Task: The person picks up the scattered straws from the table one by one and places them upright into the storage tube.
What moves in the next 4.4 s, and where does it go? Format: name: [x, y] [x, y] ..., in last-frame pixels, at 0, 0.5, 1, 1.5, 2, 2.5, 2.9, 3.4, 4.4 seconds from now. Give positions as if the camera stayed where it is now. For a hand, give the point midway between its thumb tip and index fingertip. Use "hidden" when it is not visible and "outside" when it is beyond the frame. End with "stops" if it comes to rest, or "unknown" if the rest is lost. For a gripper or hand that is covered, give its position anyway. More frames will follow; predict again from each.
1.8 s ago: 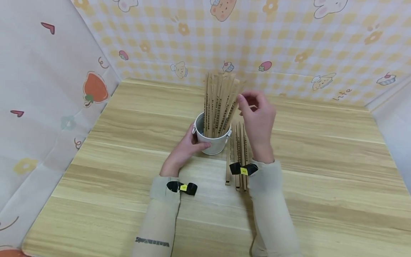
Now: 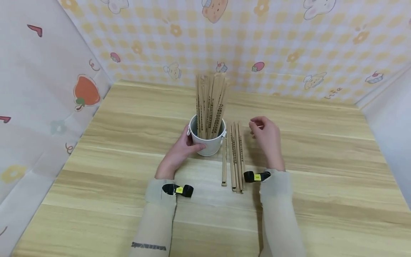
brown paper-wrapped straw: [242, 156] [242, 156] [242, 156] [243, 157] [248, 156] [251, 146] [253, 132] [261, 104] [229, 113]
right hand: [249, 120] [244, 128] [241, 137] [241, 142] [244, 139] [250, 126] [263, 109] [275, 94] [233, 104]

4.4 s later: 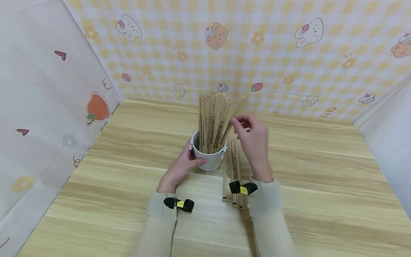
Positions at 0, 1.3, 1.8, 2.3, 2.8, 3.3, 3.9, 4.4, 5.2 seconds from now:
brown paper-wrapped straw: [239, 174] [239, 174] [239, 174] [239, 174] [236, 174] [241, 172] [244, 150] [255, 123] [251, 119]
right hand: [232, 119] [233, 130] [234, 139] [234, 142] [233, 150] [236, 148] [249, 117] [274, 106] [262, 107]

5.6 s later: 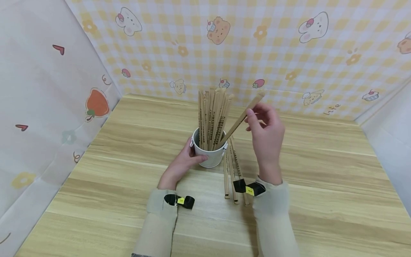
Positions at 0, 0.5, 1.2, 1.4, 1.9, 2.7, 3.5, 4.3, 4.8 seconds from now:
brown paper-wrapped straw: [240, 121] [224, 124] [223, 125] [223, 125] hidden hidden hidden hidden hidden
brown paper-wrapped straw: [238, 170] [238, 170] [238, 170] [238, 170] [238, 170] [236, 172] [239, 170] [242, 166] [247, 150]
right hand: [248, 107] [229, 116] [229, 121] [230, 123] [229, 134] [229, 142] [230, 143] [236, 134] [247, 119]

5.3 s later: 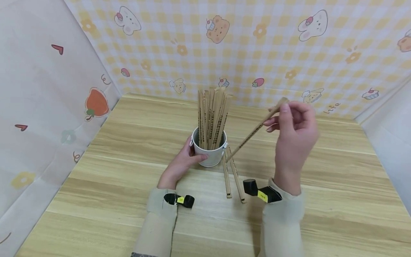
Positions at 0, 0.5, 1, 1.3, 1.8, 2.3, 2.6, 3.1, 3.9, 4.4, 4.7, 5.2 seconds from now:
brown paper-wrapped straw: [256, 130] [270, 122] [244, 123] [233, 126] [225, 122] [225, 122] [225, 122] [225, 122] hidden hidden hidden hidden
right hand: [282, 105] [308, 110] [264, 106] [244, 109] [237, 111] [236, 113] [233, 117] [229, 132] [225, 144] [226, 145] [228, 144] [232, 137]

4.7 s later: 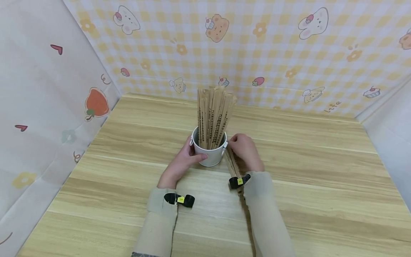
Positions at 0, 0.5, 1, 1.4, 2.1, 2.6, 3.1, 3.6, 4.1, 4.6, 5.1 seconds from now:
brown paper-wrapped straw: [236, 168] [234, 164] [237, 158] [241, 146] [255, 128] [269, 115] [261, 114] [237, 122] [226, 124] stops
right hand: [228, 144] [232, 136] [237, 127] [244, 114] [264, 103] [287, 99] [273, 101] [242, 108] [228, 116] [226, 119] [235, 115]

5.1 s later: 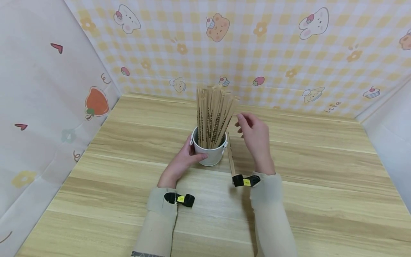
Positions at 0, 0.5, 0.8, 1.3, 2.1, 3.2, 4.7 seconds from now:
brown paper-wrapped straw: [231, 156] [231, 156] [231, 156] [231, 157] [234, 157] [257, 118] [239, 112]
right hand: [236, 115] [231, 128] [229, 136] [227, 140] [230, 141] [258, 107] [236, 116]

